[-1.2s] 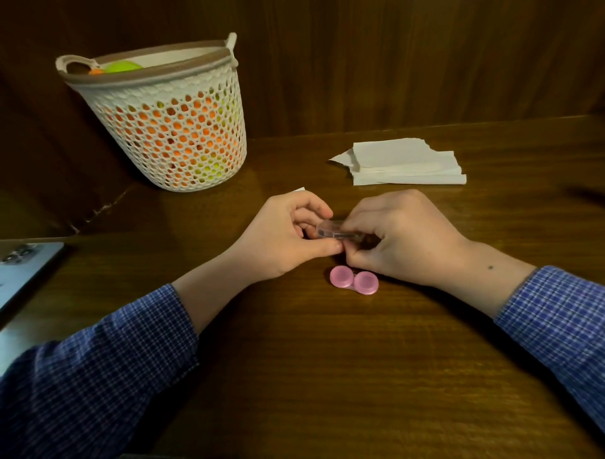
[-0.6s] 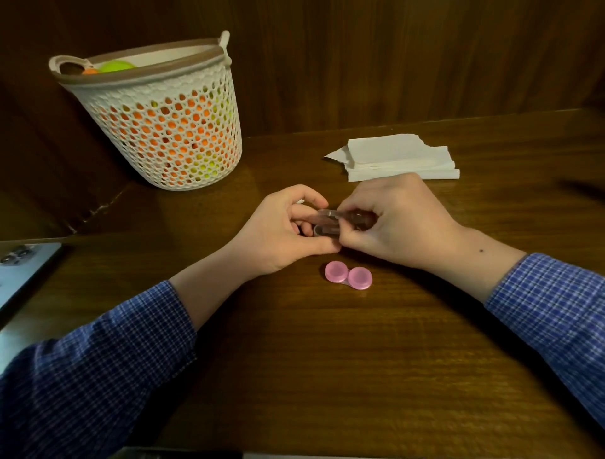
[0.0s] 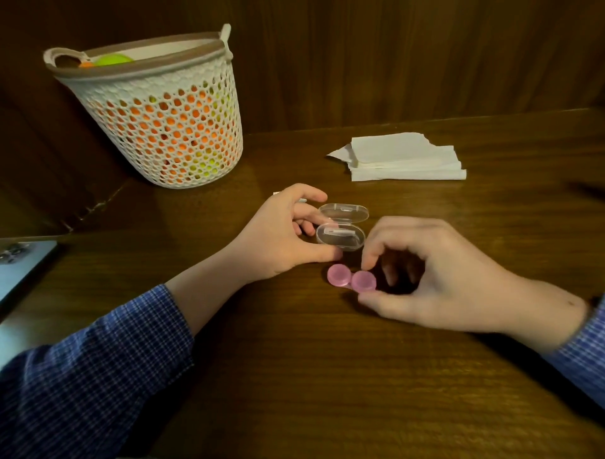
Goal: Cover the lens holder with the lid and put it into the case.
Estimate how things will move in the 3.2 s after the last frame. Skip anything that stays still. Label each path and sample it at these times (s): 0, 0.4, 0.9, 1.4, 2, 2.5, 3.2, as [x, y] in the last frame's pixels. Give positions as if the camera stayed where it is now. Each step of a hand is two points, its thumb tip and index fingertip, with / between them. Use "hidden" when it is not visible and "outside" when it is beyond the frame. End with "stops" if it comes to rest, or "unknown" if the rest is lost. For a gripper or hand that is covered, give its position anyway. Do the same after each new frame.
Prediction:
pink contact lens holder: [352, 279] [356, 242] [342, 239] [342, 237] [346, 240] [347, 239] [353, 235]
clear plastic hinged case: [341, 232] [341, 231] [342, 231] [343, 232] [347, 239] [348, 238] [356, 237]
left hand: [339, 254]/[328, 197] [339, 256]/[330, 200] [345, 254]/[332, 197] [343, 254]/[333, 214] [333, 236]/[347, 226] [336, 240]/[346, 232] [335, 233]/[342, 230]
right hand: [358, 299]/[360, 274] [369, 253]/[359, 243] [356, 243]/[340, 232] [378, 209]/[373, 201] [362, 242]/[352, 238] [360, 243]/[351, 238] [369, 245]/[373, 237]

